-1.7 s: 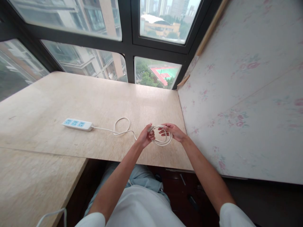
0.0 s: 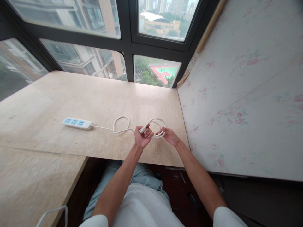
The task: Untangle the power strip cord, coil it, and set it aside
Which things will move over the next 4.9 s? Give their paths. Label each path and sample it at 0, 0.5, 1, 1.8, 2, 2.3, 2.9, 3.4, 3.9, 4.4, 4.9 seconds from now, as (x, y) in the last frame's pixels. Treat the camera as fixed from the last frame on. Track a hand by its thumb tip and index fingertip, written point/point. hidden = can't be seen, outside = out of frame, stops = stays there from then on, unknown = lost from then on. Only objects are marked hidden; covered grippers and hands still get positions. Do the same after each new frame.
left hand: (143, 126)/(148, 125) (144, 126)/(150, 124) (148, 128)/(152, 124) (147, 136)/(153, 126) (145, 132)/(152, 126) (146, 125)/(149, 124) (139, 121)/(142, 118) (130, 121)/(133, 118) (131, 121)/(134, 122) (135, 122)/(139, 123) (135, 124)/(142, 121)
right hand: (162, 128)/(160, 132) (165, 125)/(163, 126) (169, 119)/(164, 120) (163, 117)/(161, 120) (162, 117)/(160, 121) (164, 118)/(161, 118) (155, 133)/(153, 126) (151, 133)/(148, 134) (148, 127)/(147, 129) (144, 127)/(146, 125) (142, 129)/(145, 122)

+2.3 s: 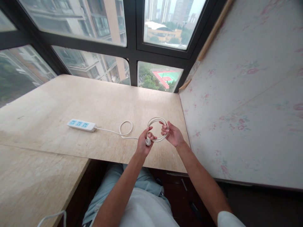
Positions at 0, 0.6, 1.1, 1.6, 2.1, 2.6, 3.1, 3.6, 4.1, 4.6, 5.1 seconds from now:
white power strip with cord: (81, 125) (80, 126) (80, 125) (80, 125) (80, 125) (79, 125) (78, 125) (78, 125) (75, 125) (72, 123) (73, 124)
left hand: (149, 128)/(152, 128) (143, 124)/(146, 122) (134, 124)/(137, 121) (135, 124)/(138, 126) (139, 126)/(143, 126) (138, 128)/(145, 125) (146, 129)/(149, 129) (133, 128)/(134, 124) (153, 131)/(152, 130) (150, 110)/(142, 119) (140, 103)/(135, 114)
right hand: (166, 122)/(164, 122) (158, 136)/(156, 129) (154, 136)/(151, 137) (151, 130)/(150, 132) (147, 130)/(149, 129) (145, 132)/(148, 126) (156, 128)/(154, 126) (152, 129)/(149, 132) (149, 120)/(151, 126) (156, 103)/(150, 108) (154, 118)/(151, 122)

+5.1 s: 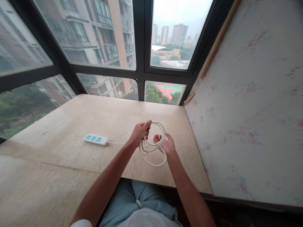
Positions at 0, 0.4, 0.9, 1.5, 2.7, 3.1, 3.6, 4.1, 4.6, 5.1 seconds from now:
white power strip with cord: (96, 139) (95, 139) (95, 140) (94, 140) (89, 144) (87, 147) (83, 150) (82, 151) (85, 154) (89, 153)
left hand: (153, 119)/(148, 129) (148, 126)/(145, 133) (142, 133)/(146, 137) (145, 140)/(147, 140) (133, 147)/(136, 150) (126, 152)/(134, 155) (101, 175)/(102, 170) (117, 171)/(118, 169) (114, 163)/(112, 166) (117, 157)/(116, 155)
right hand: (164, 131)/(161, 135) (161, 158)/(160, 159) (185, 169)/(183, 167) (182, 158)/(178, 149) (145, 143)/(145, 142) (140, 148)/(140, 146) (139, 140)/(137, 139) (149, 140)/(145, 139) (181, 138)/(179, 135) (187, 142)/(181, 140)

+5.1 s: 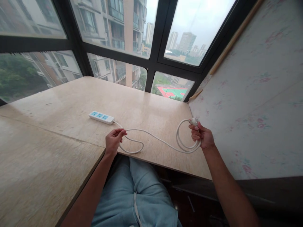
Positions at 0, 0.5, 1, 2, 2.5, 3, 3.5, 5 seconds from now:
left hand: (126, 130)/(124, 130) (146, 125)/(144, 126) (156, 125)/(156, 125) (166, 130)/(167, 135) (163, 131)/(165, 138) (161, 133)/(164, 143) (159, 138)/(162, 145) (114, 139)/(123, 146)
right hand: (197, 122)/(191, 121) (177, 134)/(172, 136) (167, 140)/(168, 141) (167, 131)/(169, 135) (164, 134)/(168, 137) (159, 144)/(161, 145) (160, 130)/(155, 123) (144, 135)/(146, 134)

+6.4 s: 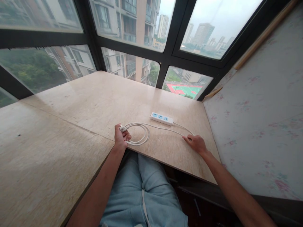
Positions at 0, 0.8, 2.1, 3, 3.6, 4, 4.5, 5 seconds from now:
left hand: (121, 123)/(123, 131) (129, 121)/(136, 124) (131, 133)/(136, 134) (139, 125)/(143, 133) (129, 123)/(130, 132) (116, 126)/(116, 132) (125, 131)/(130, 138) (127, 134)/(133, 140)
right hand: (184, 136)/(189, 142) (152, 132)/(155, 117) (154, 119)/(153, 122) (154, 123)/(154, 125) (158, 156)/(154, 151) (160, 137)/(158, 140) (157, 125)/(156, 126) (146, 133)/(151, 128)

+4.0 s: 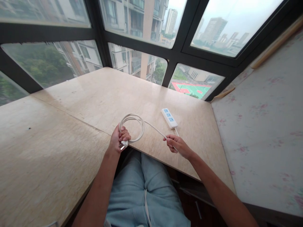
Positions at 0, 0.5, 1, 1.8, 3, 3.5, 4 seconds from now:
left hand: (122, 125)/(121, 130) (130, 130)/(135, 137) (131, 133)/(138, 139) (135, 131)/(140, 136) (152, 128)/(153, 134) (148, 128)/(152, 130) (144, 128)/(149, 130)
right hand: (166, 139)/(164, 141) (164, 125)/(162, 127) (151, 133)/(156, 128) (149, 135)/(152, 127) (161, 127)/(158, 129) (161, 135)/(158, 131) (167, 144)/(161, 140)

